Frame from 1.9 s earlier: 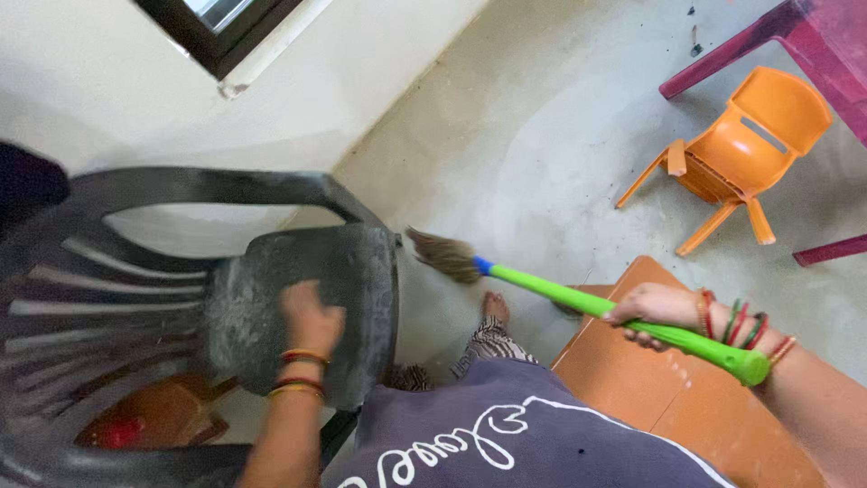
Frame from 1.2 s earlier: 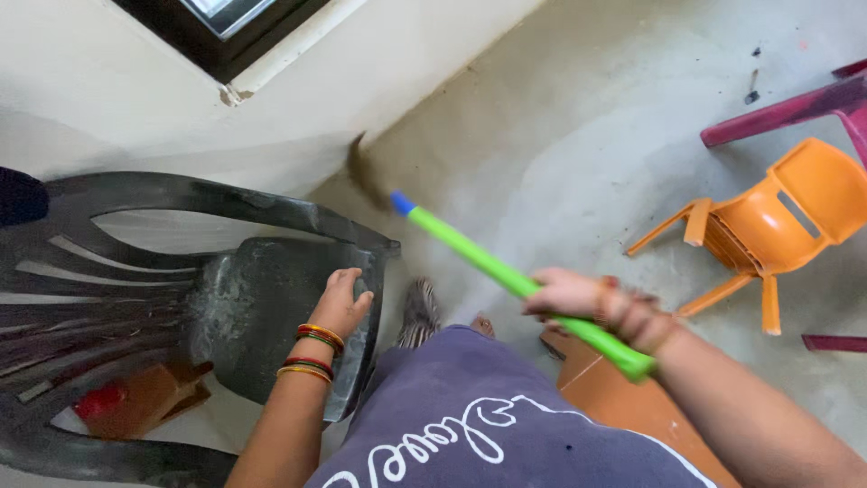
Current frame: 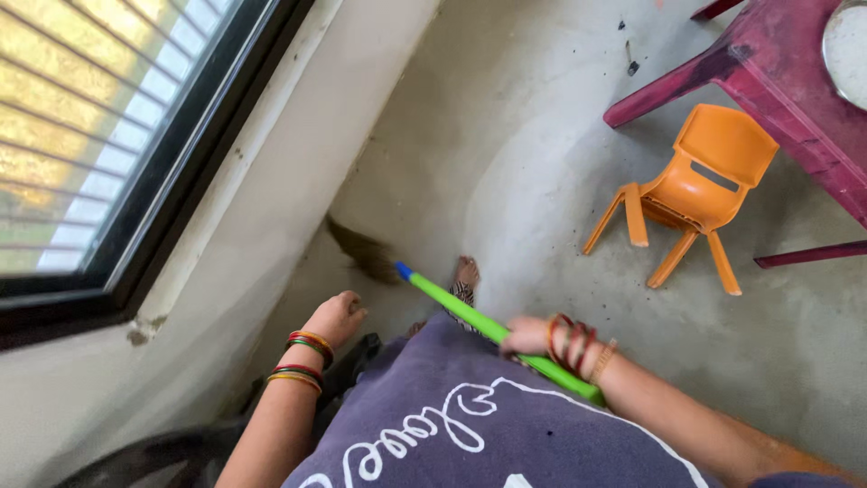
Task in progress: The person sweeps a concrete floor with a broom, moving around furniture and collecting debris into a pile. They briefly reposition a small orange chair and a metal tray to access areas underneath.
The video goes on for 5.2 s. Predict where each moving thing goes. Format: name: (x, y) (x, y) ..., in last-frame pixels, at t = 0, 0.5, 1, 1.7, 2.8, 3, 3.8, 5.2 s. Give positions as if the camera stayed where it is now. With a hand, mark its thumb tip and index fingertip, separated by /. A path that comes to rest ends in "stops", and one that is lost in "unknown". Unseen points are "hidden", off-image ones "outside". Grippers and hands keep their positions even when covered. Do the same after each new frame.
grass broom with green handle: (454, 305) (600, 159) (492, 160) outside outside outside outside outside
left hand: (363, 313)/(356, 302) (392, 238)/(386, 229) (369, 210)/(360, 200) (392, 51)/(385, 45) outside outside outside outside
right hand: (501, 354)/(510, 357) (595, 204)/(599, 207) (518, 208)/(526, 207) (560, 25)/(566, 30) outside outside outside outside

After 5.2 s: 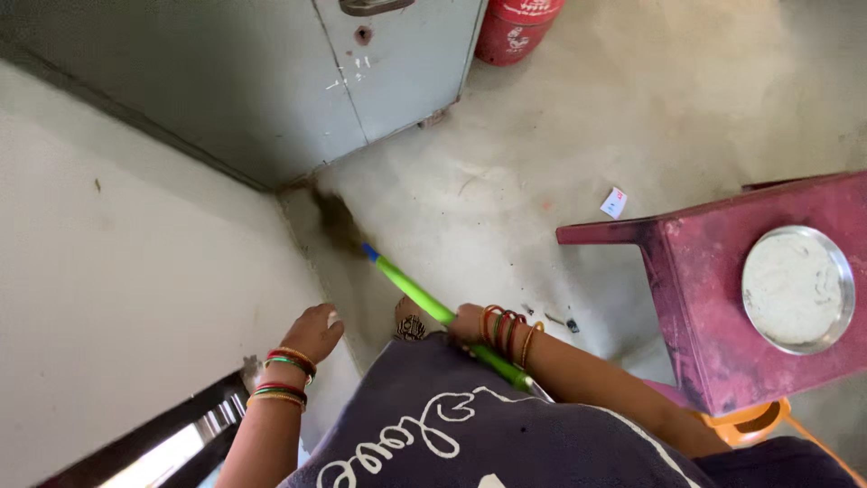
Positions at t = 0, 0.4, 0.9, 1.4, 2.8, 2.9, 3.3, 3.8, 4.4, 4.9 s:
grass broom with green handle: (416, 293) (508, 232) (492, 322) (603, 300) outside outside outside outside outside outside
round metal tray of rice: (798, 290) (798, 290) (798, 290) (798, 290) (798, 290) (798, 290) (798, 290) (798, 290) (798, 290) (774, 277)
left hand: (340, 321)/(333, 304) (332, 304)/(328, 293) (351, 299)/(344, 285) (391, 316)/(385, 302) (614, 327)/(614, 314) (621, 303)/(621, 291) (692, 223)/(680, 218) (739, 261)/(727, 262) (757, 260)/(733, 247) (725, 252)/(719, 246)
right hand: (451, 331)/(455, 341) (516, 284)/(522, 296) (523, 384)/(528, 378) (586, 362)/(597, 371) outside outside (838, 470)/(833, 484) (824, 428)/(820, 444) (825, 396)/(820, 417) (803, 420)/(802, 438)

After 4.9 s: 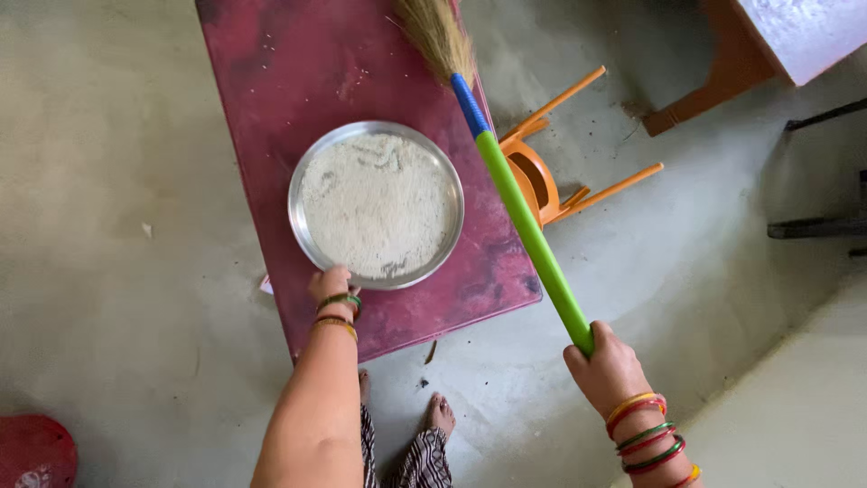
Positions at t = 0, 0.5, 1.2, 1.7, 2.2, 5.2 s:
grass broom with green handle: (519, 209) (414, 259) (548, 376) (420, 380) (617, 358) (622, 300)
round metal tray of rice: (375, 205) (246, 356) (68, 408) (90, 354) (303, 259) outside
left hand: (344, 276)/(336, 269) (226, 449)/(218, 441) outside outside/(20, 477) (256, 361)/(243, 341) (407, 112)/(401, 117)
right hand: (571, 349)/(591, 349) (515, 440)/(524, 412) outside outside outside (589, 480)/(604, 479)

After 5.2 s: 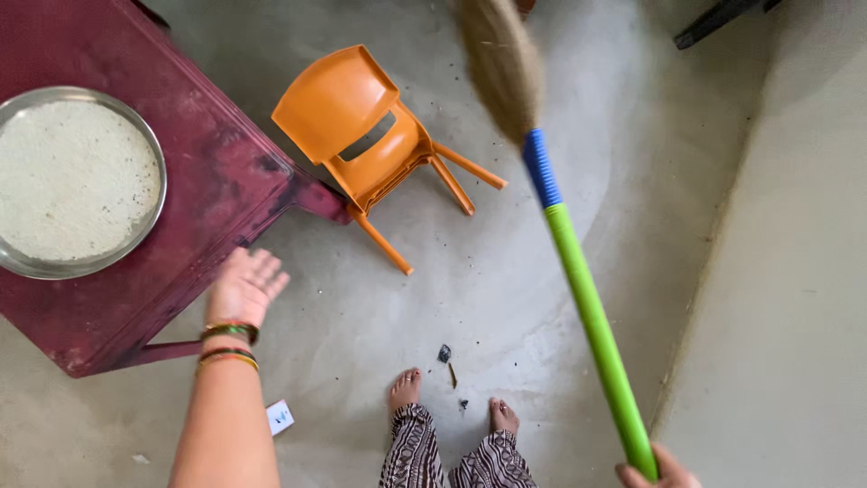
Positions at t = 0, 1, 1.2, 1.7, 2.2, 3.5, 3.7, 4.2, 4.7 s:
grass broom with green handle: (572, 258) (550, 486) outside outside outside outside outside outside outside
small white paper scrap: (279, 418) (279, 418) (279, 418) (279, 418) outside (266, 413) stops
left hand: (245, 259)/(250, 252) outside outside outside outside outside outside outside outside
right hand: (633, 463)/(647, 447) outside outside outside outside outside outside outside outside

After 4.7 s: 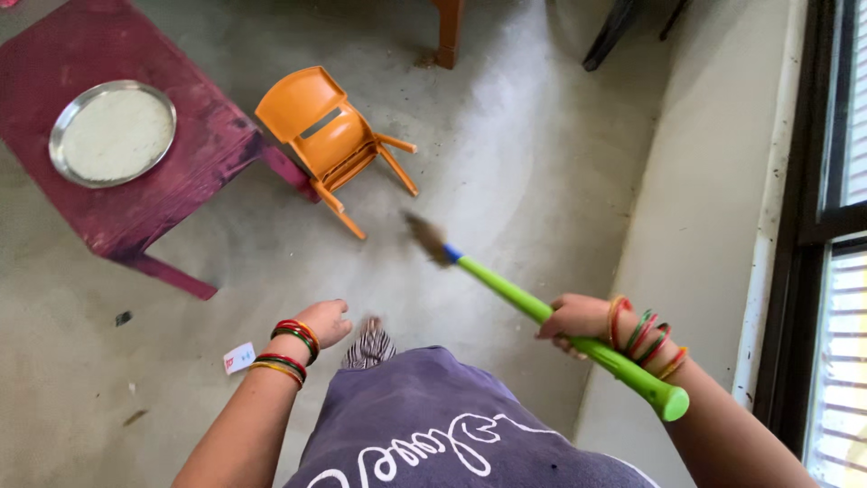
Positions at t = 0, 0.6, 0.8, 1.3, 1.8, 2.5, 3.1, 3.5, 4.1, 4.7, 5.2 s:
grass broom with green handle: (528, 304) (509, 154) (474, 105) (459, 64) (409, 62) (416, 76) (430, 70) (482, 77) (570, 66) (492, 131) (320, 143)
small orange plastic chair: (325, 133) (325, 133) (325, 133) (325, 133) (325, 133) (322, 150) (337, 146) (396, 122) (519, 186) (530, 201) (530, 201)
left hand: (348, 323)/(344, 308) (322, 179)/(325, 173) (307, 118)/(305, 119) (289, 106)/(284, 99) (274, 66)/(259, 59) (286, 93)/(269, 93) (302, 83)/(298, 94) (384, 68)/(378, 70) (527, 175)/(534, 178) (422, 119)/(431, 122) (223, 131)/(230, 128)
right hand: (536, 335)/(546, 338) (504, 174)/(510, 182) (471, 132)/(480, 142) (455, 87)/(463, 92) (403, 82)/(411, 84) (411, 93)/(416, 96) (418, 92)/(423, 96) (463, 101)/(468, 108) (544, 105)/(551, 114) (484, 157)/(487, 162) (328, 176)/(334, 180)

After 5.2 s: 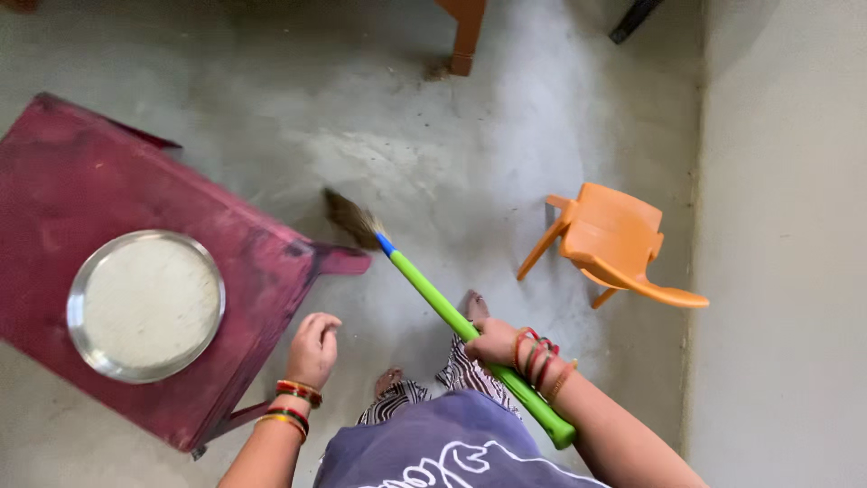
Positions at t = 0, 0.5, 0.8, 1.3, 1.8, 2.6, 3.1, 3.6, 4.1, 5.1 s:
grass broom with green handle: (440, 304) (512, 368) (431, 432) (563, 303) (499, 219) (601, 153) (459, 134) (434, 93) (438, 67) (304, 41)
left hand: (330, 329)/(335, 322) (306, 371)/(310, 367) (321, 376)/(327, 375) (353, 330)/(355, 329) (395, 274)/(394, 274) (386, 207)/(389, 211) (337, 169)/(339, 174) (303, 179)/(304, 185) (281, 181)/(280, 188) (287, 176)/(285, 184)
right hand: (472, 353)/(472, 347) (513, 407)/(518, 410) (460, 481)/(464, 471) (573, 350)/(580, 358) (507, 269)/(508, 270) (628, 223)/(632, 226) (476, 174)/(481, 175) (460, 138)/(465, 136) (447, 105)/(451, 106) (367, 75)/(369, 73)

